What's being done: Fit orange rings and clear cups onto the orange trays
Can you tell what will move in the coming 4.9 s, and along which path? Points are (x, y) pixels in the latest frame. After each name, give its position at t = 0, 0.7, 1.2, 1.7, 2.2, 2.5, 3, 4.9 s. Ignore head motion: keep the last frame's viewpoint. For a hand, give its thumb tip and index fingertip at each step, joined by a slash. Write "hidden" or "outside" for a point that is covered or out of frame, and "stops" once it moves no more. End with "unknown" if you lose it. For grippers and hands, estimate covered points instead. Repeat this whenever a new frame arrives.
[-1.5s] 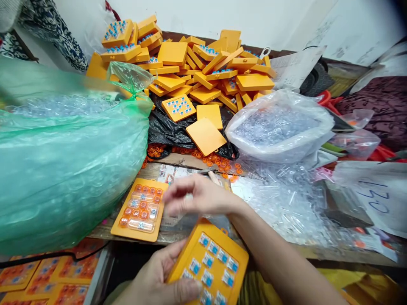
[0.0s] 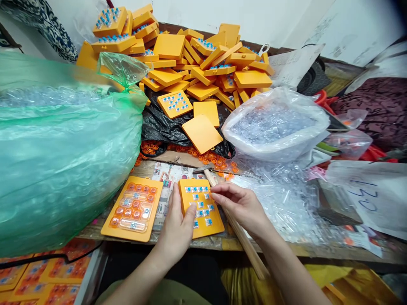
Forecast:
wooden-handled hammer: (234, 222) (234, 222) (225, 195) (215, 207) (224, 207) (230, 207) (231, 206) (237, 214)
orange ring: (211, 194) (196, 203) (186, 187) (186, 190) (190, 186) stops
left hand: (193, 203)/(178, 179) (193, 206)/(203, 190) (183, 191)/(187, 172) (182, 192)/(186, 171) (187, 172)/(193, 165) (191, 154)/(193, 154) (190, 158)/(193, 159) unknown
right hand: (210, 195)/(210, 192) (216, 206)/(220, 203) (224, 202)/(222, 181) (227, 226)/(217, 202) (207, 224)/(224, 194) (211, 221)/(228, 194) (212, 220)/(229, 195) (225, 211)/(233, 193)

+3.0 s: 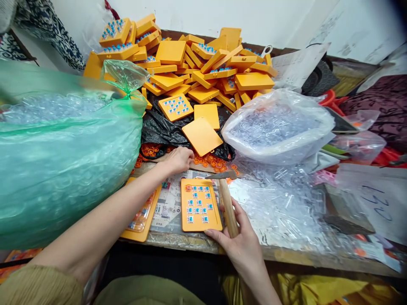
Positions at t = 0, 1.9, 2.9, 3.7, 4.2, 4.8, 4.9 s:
wooden-handled hammer: (228, 209) (234, 217) (235, 218) (226, 215) (235, 217) (236, 213) (243, 213)
right hand: (208, 222)/(227, 198) (221, 214)/(231, 196) (223, 215)/(233, 197) (225, 222)/(220, 199) (228, 213)/(234, 197) (230, 216)/(235, 197) (236, 219)/(240, 196)

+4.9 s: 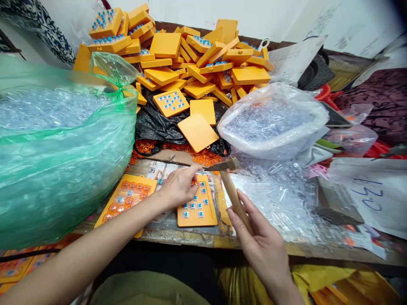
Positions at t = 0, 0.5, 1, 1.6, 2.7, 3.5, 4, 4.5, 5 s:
wooden-handled hammer: (237, 207) (238, 211) (237, 214) (234, 213) (241, 217) (238, 222) (239, 216) (239, 215) (229, 227)
orange ring: hidden hidden hidden hidden (200, 182) (204, 190) stops
left hand: (195, 185)/(201, 170) (196, 162)/(199, 160) (195, 166)/(199, 164) (202, 186)/(209, 170) (200, 181)/(204, 172) (208, 191)/(209, 177) (190, 160)/(193, 159) (197, 190)/(202, 176) (194, 199)/(199, 186)
right hand: (231, 213)/(235, 191) (229, 212)/(237, 195) (229, 214)/(237, 196) (229, 219)/(226, 199) (232, 220)/(240, 201) (234, 227)/(233, 208) (229, 209)/(238, 194) (229, 216)/(235, 197) (229, 238)/(224, 214)

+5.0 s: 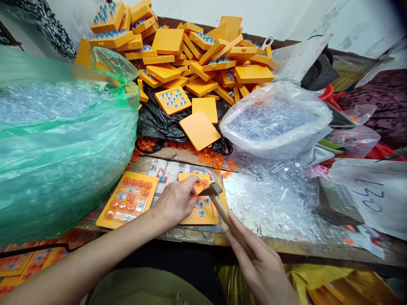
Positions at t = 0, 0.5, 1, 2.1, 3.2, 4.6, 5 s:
wooden-handled hammer: (230, 225) (245, 217) (243, 217) (242, 215) (230, 234) (243, 234) (252, 232)
orange ring: hidden hidden (190, 165) (187, 203) stops
left hand: (195, 197)/(200, 184) (181, 151)/(185, 151) (187, 171)/(194, 165) (182, 150)/(179, 145) (193, 205)/(198, 191) (202, 204)/(209, 192) (204, 205)/(212, 189)
right hand: (230, 236)/(225, 213) (235, 214)/(244, 196) (233, 219)/(241, 200) (230, 211)/(241, 193) (235, 250)/(228, 224) (239, 248)/(237, 223) (245, 246)/(250, 221)

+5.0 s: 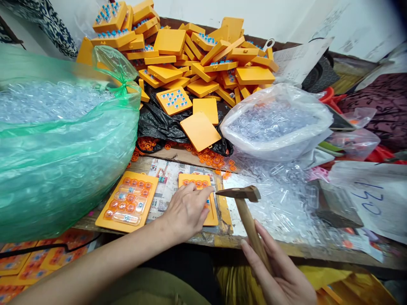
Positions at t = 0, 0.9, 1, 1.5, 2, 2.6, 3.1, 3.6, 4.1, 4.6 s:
wooden-handled hammer: (252, 234) (237, 237) (244, 237) (246, 221) (242, 218) (231, 246) (245, 220) (240, 217) (240, 217) (226, 224)
orange ring: hidden hidden hidden hidden (194, 191) (187, 211) stops
small clear plastic cup: hidden hidden hidden hidden hidden hidden hidden hidden (117, 105) (191, 190)
left hand: (204, 206)/(212, 190) (198, 208)/(201, 181) (201, 203)/(204, 181) (210, 165)/(207, 161) (194, 192)/(203, 180) (185, 215)/(190, 197) (135, 148)/(143, 129) (93, 130)/(94, 129) (126, 114)/(121, 90) (191, 196)/(192, 197)
right hand: (245, 247)/(250, 222) (237, 253)/(233, 226) (237, 243)/(238, 220) (236, 211)/(248, 195) (233, 218)/(243, 199) (230, 260)/(228, 234) (236, 227)/(246, 205) (231, 210)/(241, 193) (230, 209)/(240, 193) (221, 233)/(222, 212)

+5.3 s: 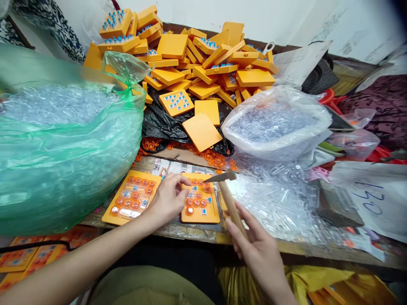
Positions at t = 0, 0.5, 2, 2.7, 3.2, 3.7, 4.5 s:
orange plastic tray: (200, 198) (198, 201) (200, 217) (197, 217) (197, 207) (198, 203) (199, 202)
wooden-handled hammer: (235, 216) (229, 222) (210, 177) stops
small clear plastic cup: (192, 188) hidden hidden (193, 198) stops
long clear plastic cup: hidden hidden hidden (262, 168) (204, 228) (203, 225) (207, 222)
left hand: (187, 189)/(191, 186) (205, 189)/(198, 181) (199, 206)/(194, 192) (182, 199)/(187, 194) (213, 231)/(195, 189) (210, 219)/(193, 197) (208, 218)/(196, 194)
right hand: (227, 218)/(229, 199) (217, 199)/(215, 187) (201, 208)/(223, 202) (261, 171)/(260, 165) (215, 234)/(209, 229) (213, 216)/(222, 215) (235, 174)/(236, 169)

